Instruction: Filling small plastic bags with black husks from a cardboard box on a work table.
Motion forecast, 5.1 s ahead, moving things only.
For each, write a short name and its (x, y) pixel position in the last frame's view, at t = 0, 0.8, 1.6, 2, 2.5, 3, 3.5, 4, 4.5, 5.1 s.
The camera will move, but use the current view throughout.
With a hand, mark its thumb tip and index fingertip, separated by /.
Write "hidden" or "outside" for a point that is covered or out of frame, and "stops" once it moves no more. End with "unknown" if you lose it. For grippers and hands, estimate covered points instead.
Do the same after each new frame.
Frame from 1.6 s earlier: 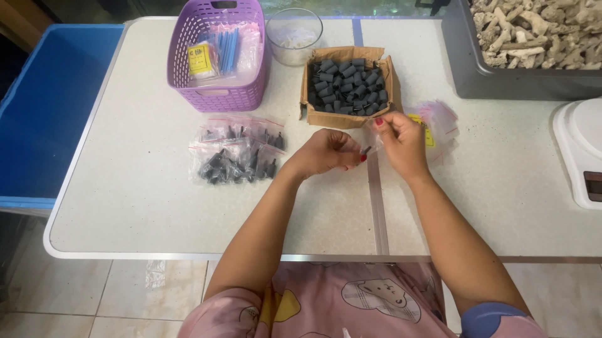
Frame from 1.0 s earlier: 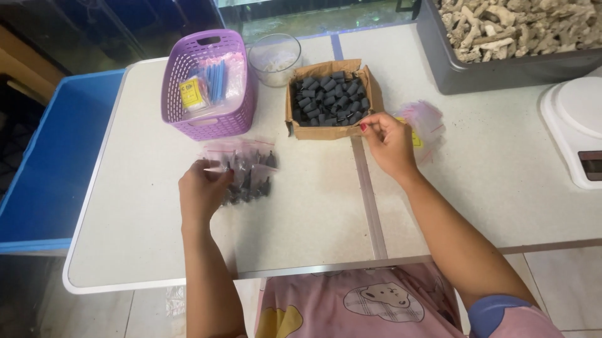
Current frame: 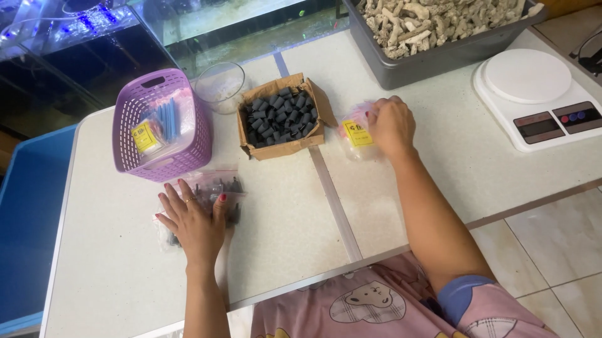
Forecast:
small clear zip bag: hidden (370, 131) (301, 154) (296, 161) (296, 163) (299, 153) (290, 147) (299, 151) (300, 150) (291, 152)
left hand: (226, 194)/(183, 181) (305, 157)/(293, 143) (299, 164)/(299, 136) (297, 162)/(293, 162) (299, 166)/(290, 169) (294, 158)/(287, 163) (288, 155)/(284, 159) (294, 156)/(292, 158) (300, 161)/(296, 165) (291, 153)/(285, 159)
right hand: (372, 116)/(372, 111) (378, 126)/(376, 131) (298, 159)/(304, 162) (297, 165)/(293, 148) (297, 154)/(298, 157) (306, 147)/(303, 148) (295, 160)/(299, 142) (300, 154)/(299, 152) (302, 145)/(301, 152) (295, 154)/(294, 145)

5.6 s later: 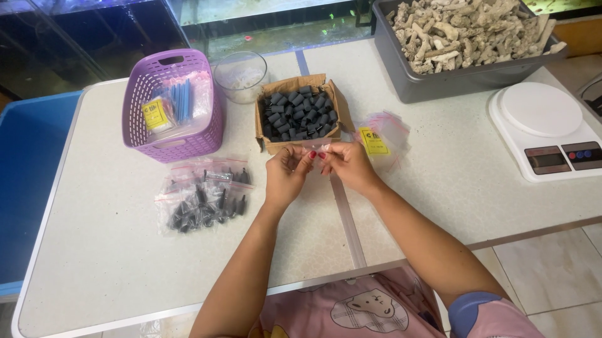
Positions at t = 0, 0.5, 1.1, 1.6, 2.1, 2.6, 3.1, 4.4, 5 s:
small clear zip bag: (317, 154) (313, 146) (318, 151) (318, 160) (317, 160) (314, 167) (316, 156) (315, 161) (316, 168)

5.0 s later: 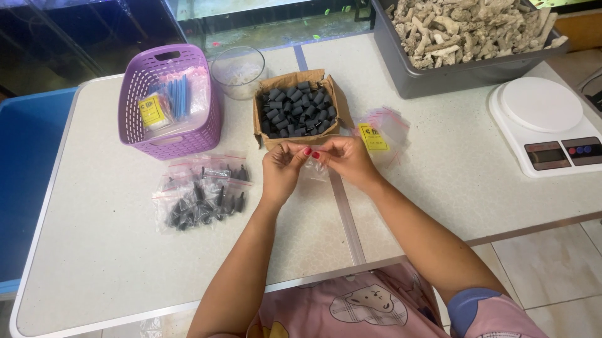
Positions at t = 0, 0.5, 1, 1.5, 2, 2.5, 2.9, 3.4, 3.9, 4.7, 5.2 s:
left hand: (311, 148)/(309, 147) (314, 151)/(308, 151) (314, 152)/(303, 152) (320, 152)/(313, 149) (317, 150)/(307, 150) (313, 148)/(308, 146) (322, 162)/(309, 155) (324, 166)/(314, 159) (316, 164)/(310, 159) (333, 177)/(315, 144) (325, 164)/(307, 156)
right hand: (312, 153)/(314, 153) (313, 153)/(310, 148) (312, 154)/(309, 151) (315, 145)/(317, 158) (309, 163)/(316, 160) (310, 162)/(322, 157) (315, 152)/(312, 146) (317, 162)/(313, 155) (322, 154)/(321, 147) (322, 154)/(327, 149) (324, 145)/(325, 142)

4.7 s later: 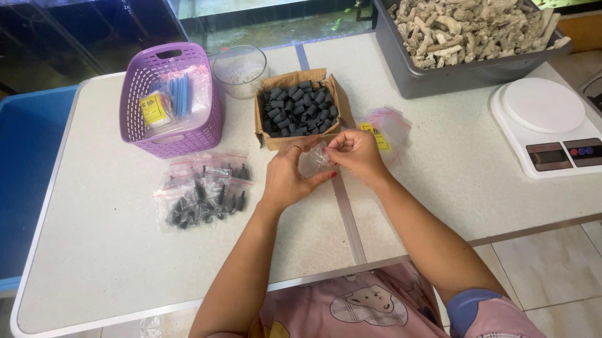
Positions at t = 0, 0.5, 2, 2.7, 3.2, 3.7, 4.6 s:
small clear zip bag: (318, 157) (313, 154) (306, 154) (306, 154) (306, 156) (307, 158) (322, 145)
black husk: hidden hidden (321, 122) (312, 147) (309, 153) (314, 153) (323, 152)
left hand: (334, 175)/(317, 143) (326, 163)/(309, 154) (319, 160)/(306, 147) (322, 158)/(309, 145) (321, 158)/(309, 145) (316, 160)/(309, 151) (314, 153)/(313, 153)
right hand: (323, 152)/(328, 147) (325, 143)/(327, 140) (319, 126)/(322, 113) (313, 146)/(317, 137) (315, 144)/(315, 146) (307, 159)/(317, 158) (330, 135)/(328, 128)

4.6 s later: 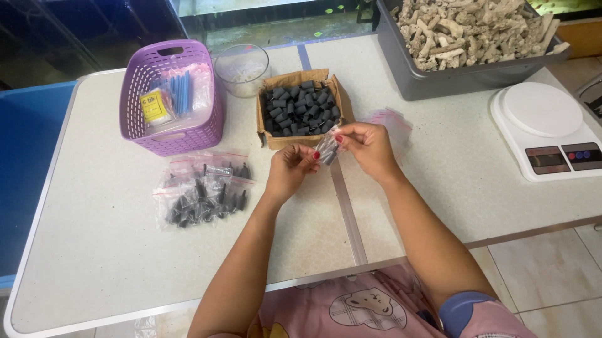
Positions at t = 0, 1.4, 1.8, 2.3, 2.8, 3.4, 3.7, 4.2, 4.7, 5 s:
small clear zip bag: (326, 146) (318, 156) (319, 157) (319, 160) (320, 161) (318, 158) (319, 156) (319, 157) (319, 142) (320, 150)
black husk: (327, 154) (320, 160) (320, 162) (319, 164) (321, 164) (319, 163) (321, 160) (321, 163) (322, 151) (325, 156)
left hand: (318, 155)/(316, 155) (311, 147)/(310, 147) (316, 149)/(315, 149) (317, 150)/(316, 151) (318, 150)/(317, 151) (314, 148)/(313, 150) (315, 148)/(311, 148) (311, 147)/(310, 150) (331, 162)/(321, 156) (324, 160)/(322, 156)
right hand: (335, 137)/(333, 130) (324, 150)/(325, 146) (324, 151)/(323, 148) (321, 153)/(321, 150) (320, 152)/(317, 153) (323, 149)/(322, 150) (323, 148)/(323, 150) (323, 147)/(325, 151) (331, 138)/(329, 138) (327, 140)/(326, 140)

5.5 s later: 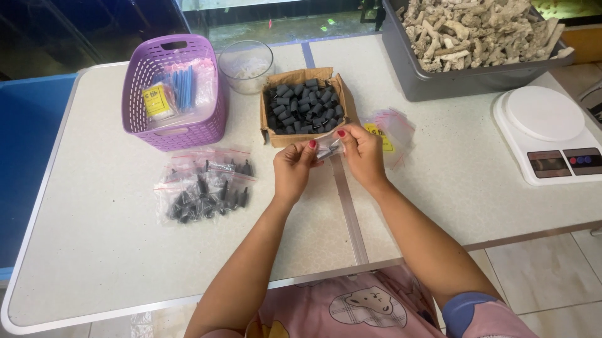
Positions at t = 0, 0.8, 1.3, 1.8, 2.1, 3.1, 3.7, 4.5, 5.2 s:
small clear zip bag: (326, 145) (328, 150) (199, 176) hidden hidden (200, 184) stops
black husk: (325, 152) (328, 158) hidden hidden hidden (200, 184) stops
small clear zip bag: hidden hidden hidden hidden hidden (365, 125) (312, 140) (313, 145) (321, 140)
left hand: (314, 140)/(320, 143) (321, 172)/(318, 166) (212, 178)/(188, 169) (239, 185)/(203, 163) (242, 182)/(202, 162) (334, 143)/(334, 139) (305, 136)/(303, 137) (314, 141)/(313, 144) (319, 147)/(319, 149)
right hand: (340, 129)/(332, 136) (335, 131)/(328, 139) (336, 137)/(332, 135) (329, 153)/(326, 154) (358, 135)/(357, 134) (373, 116)/(369, 111) (316, 153)/(313, 153) (319, 147)/(318, 144) (329, 142)/(326, 149)

